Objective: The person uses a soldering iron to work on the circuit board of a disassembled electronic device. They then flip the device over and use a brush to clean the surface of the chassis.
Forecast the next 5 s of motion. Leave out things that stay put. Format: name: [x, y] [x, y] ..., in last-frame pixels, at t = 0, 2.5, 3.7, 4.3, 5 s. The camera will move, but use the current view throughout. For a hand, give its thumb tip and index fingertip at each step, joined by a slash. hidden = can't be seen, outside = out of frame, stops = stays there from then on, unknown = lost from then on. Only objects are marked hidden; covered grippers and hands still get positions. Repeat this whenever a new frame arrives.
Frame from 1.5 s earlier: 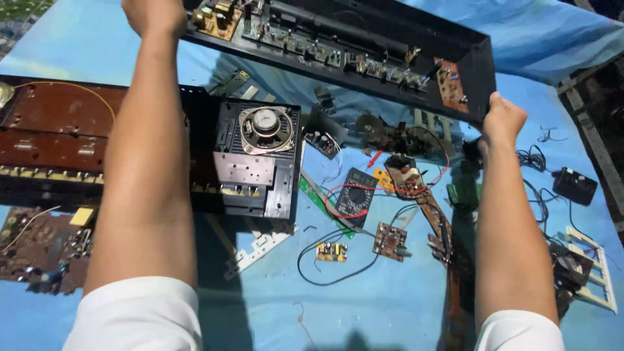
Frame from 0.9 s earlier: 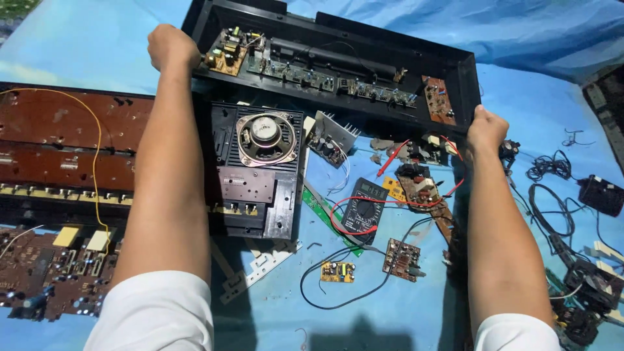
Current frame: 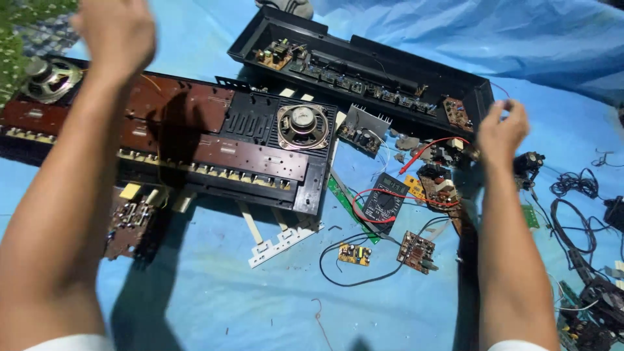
keyboard chassis with two speakers: [161, 137] [249, 294] [236, 291] [234, 288] [238, 276]
thin yellow wire: [152, 83] [152, 83] outside hidden hidden
left hand: outside/[140, 11] outside outside outside outside
right hand: [500, 104]/[501, 105] [436, 336]/[437, 333] [183, 268]/[186, 261] [375, 127]/[374, 132] [366, 153]/[363, 157]

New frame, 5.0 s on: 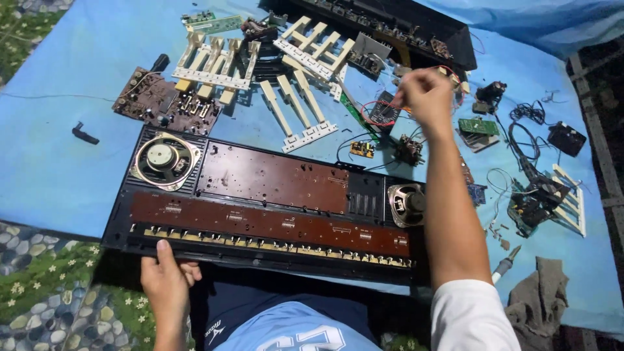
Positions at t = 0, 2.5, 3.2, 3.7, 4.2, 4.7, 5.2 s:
keyboard chassis with two speakers: [271, 203] [244, 203] [257, 202] [277, 200] [286, 190] [294, 193] [299, 189]
orange-handled paintbrush: [466, 175] [470, 190] [427, 202] [339, 184] [223, 194] [169, 185] [144, 191]
left hand: [160, 244]/[172, 256] [64, 226]/[67, 231] [76, 228]/[99, 230] [90, 227]/[108, 232] [80, 228]/[112, 220] [81, 228]/[110, 222] [86, 230]/[109, 222]
right hand: [406, 80]/[404, 82] [468, 201]/[480, 209] [422, 210]/[423, 195] [333, 194]/[330, 186] [217, 205]/[219, 207] [141, 196]/[147, 197] [135, 207]/[130, 203]

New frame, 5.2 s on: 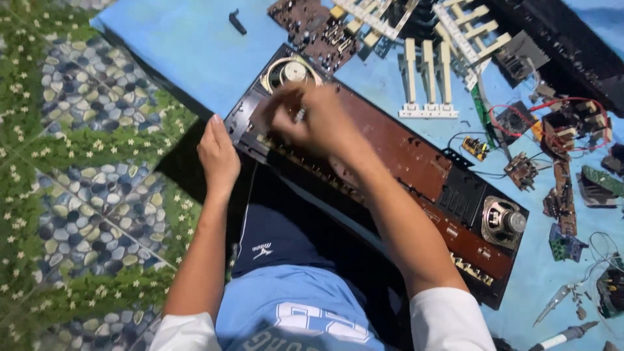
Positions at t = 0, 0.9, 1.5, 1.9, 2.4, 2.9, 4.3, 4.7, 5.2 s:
orange-handled paintbrush: [281, 105] [277, 150] [304, 158] [332, 148] [316, 204] [341, 226] [365, 234] [380, 226] [397, 217]
left hand: [217, 120]/[228, 122] [216, 120]/[227, 119] [215, 122]/[227, 124] [213, 122]/[226, 124] [211, 118]/[224, 122] [211, 120]/[221, 133] [343, 154]/[344, 126] [332, 151]/[328, 143] [324, 150]/[323, 146]
right hand: [278, 113]/[274, 109] [281, 145]/[274, 133] [308, 158]/[289, 140] [335, 149]/[324, 134] [319, 209]/[308, 193] [336, 234]/[330, 212] [364, 231]/[362, 226] [362, 220]/[358, 218] [381, 207]/[374, 213]

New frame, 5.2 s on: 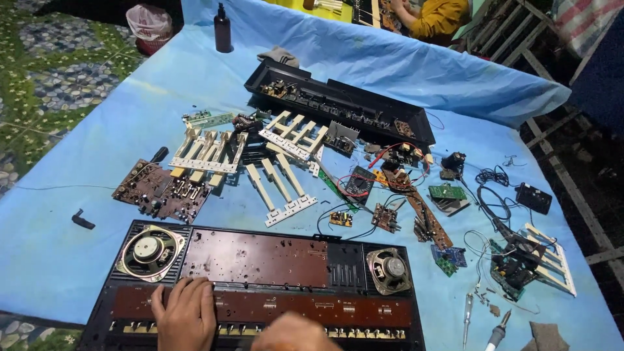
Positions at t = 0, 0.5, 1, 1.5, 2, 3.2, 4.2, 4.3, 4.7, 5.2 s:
orange-handled paintbrush: [281, 343] [297, 320] [307, 313] [302, 333] hidden [327, 321] [353, 339] [356, 341] outside [370, 343]
right hand: [259, 344]/outside [285, 314]/[282, 314] [298, 312]/[295, 308] [289, 326]/[295, 327] [300, 334]/[298, 336] [332, 319]/[320, 323] outside [340, 346]/[335, 344] outside [363, 340]/[357, 341]

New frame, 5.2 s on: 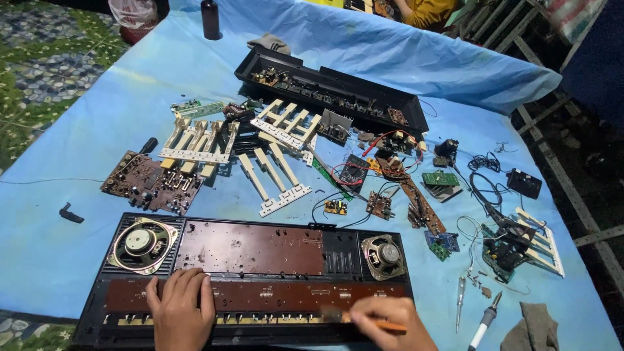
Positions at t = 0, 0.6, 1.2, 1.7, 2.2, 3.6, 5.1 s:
orange-handled paintbrush: [363, 321] [386, 313] outside [427, 329] [440, 316] outside [352, 269]
left hand: [204, 284]/[203, 277] [204, 287]/[203, 280] [204, 295]/[202, 290] [202, 299]/[203, 298] [201, 301]/[204, 298] stops
right hand: [355, 319]/[350, 320] [372, 313]/[372, 311] outside [426, 335]/[417, 318] [433, 317]/[428, 303] outside [347, 258]/[347, 269]

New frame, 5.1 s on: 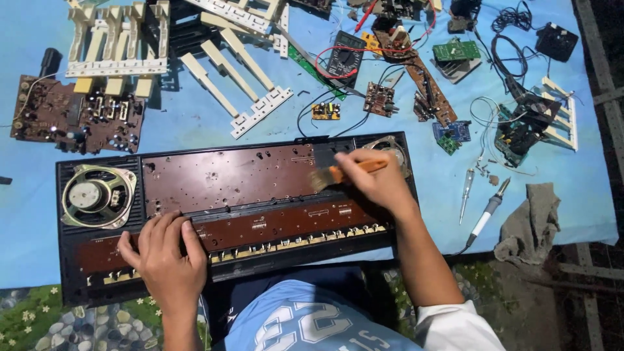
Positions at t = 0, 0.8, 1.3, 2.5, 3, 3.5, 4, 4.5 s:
orange-handled paintbrush: [346, 172] [342, 147] [318, 165] [282, 175] [285, 149] [266, 154] [240, 183] [237, 156]
right hand: [340, 160]/[341, 171] [334, 133]/[338, 137] [311, 158]/[306, 164] [266, 172]/[270, 176] [270, 142]/[277, 147] [242, 154]/[254, 159] [223, 188]/[231, 188] [218, 157]/[227, 161]

